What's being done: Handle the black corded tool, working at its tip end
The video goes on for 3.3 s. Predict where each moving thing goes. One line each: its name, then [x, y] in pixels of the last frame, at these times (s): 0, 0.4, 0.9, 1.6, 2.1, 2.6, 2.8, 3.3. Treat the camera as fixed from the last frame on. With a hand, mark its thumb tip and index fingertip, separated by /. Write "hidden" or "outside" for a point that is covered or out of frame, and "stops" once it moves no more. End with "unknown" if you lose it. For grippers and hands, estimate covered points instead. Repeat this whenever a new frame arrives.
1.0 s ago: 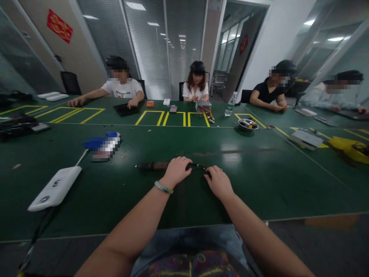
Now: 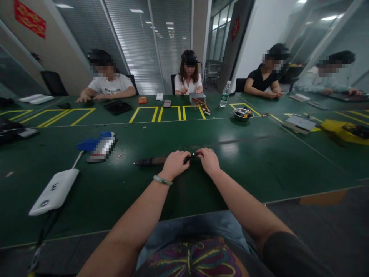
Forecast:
right hand: [200, 152]/[197, 151] [201, 159]/[201, 158] [199, 165]/[204, 164] [203, 162]/[202, 163] [198, 159]/[197, 158] [194, 160]/[194, 160] [194, 158]/[194, 159] [195, 157]/[193, 150]

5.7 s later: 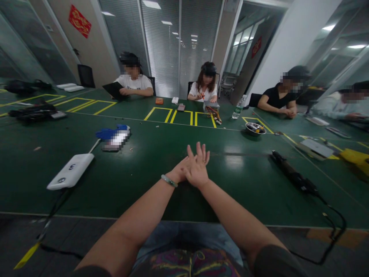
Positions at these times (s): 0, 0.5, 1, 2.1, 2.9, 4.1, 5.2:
black corded electric screwdriver: [293, 173] [293, 173] [293, 173] hidden [286, 170] [175, 157] [181, 162]

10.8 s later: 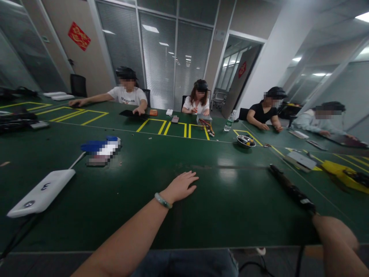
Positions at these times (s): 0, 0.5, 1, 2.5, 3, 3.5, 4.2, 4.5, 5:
black corded electric screwdriver: [291, 189] [294, 190] [299, 190] [299, 190] [297, 189] [295, 188] [185, 176] [178, 173] [175, 175]

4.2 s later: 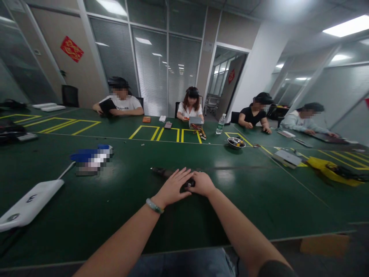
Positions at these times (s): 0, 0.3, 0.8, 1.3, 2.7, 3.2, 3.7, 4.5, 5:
black corded electric screwdriver: [174, 178] [167, 176] [165, 178] [162, 182] [167, 179] stops
left hand: [191, 194]/[194, 173] [189, 191]/[189, 171] [190, 189]/[189, 177] [189, 189]/[190, 177] [188, 183]/[193, 178] [188, 184]/[194, 180] [187, 184]/[195, 181] [188, 184]/[193, 180] [186, 187]/[193, 182]
right hand: [187, 189]/[189, 177] [187, 188]/[188, 174] [206, 182]/[208, 178] [209, 183]/[210, 182] [199, 180]/[197, 181] [198, 182]/[196, 181] [197, 184]/[195, 185] stops

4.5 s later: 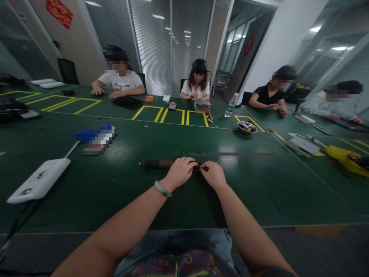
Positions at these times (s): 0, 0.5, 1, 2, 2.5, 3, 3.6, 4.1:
black corded electric screwdriver: [168, 164] [167, 164] [167, 164] [204, 159] [239, 163] [273, 167] [278, 171] [278, 171]
right hand: [202, 169]/[200, 168] [200, 170]/[199, 170] [200, 168]/[197, 165] [230, 162]/[229, 162] unknown

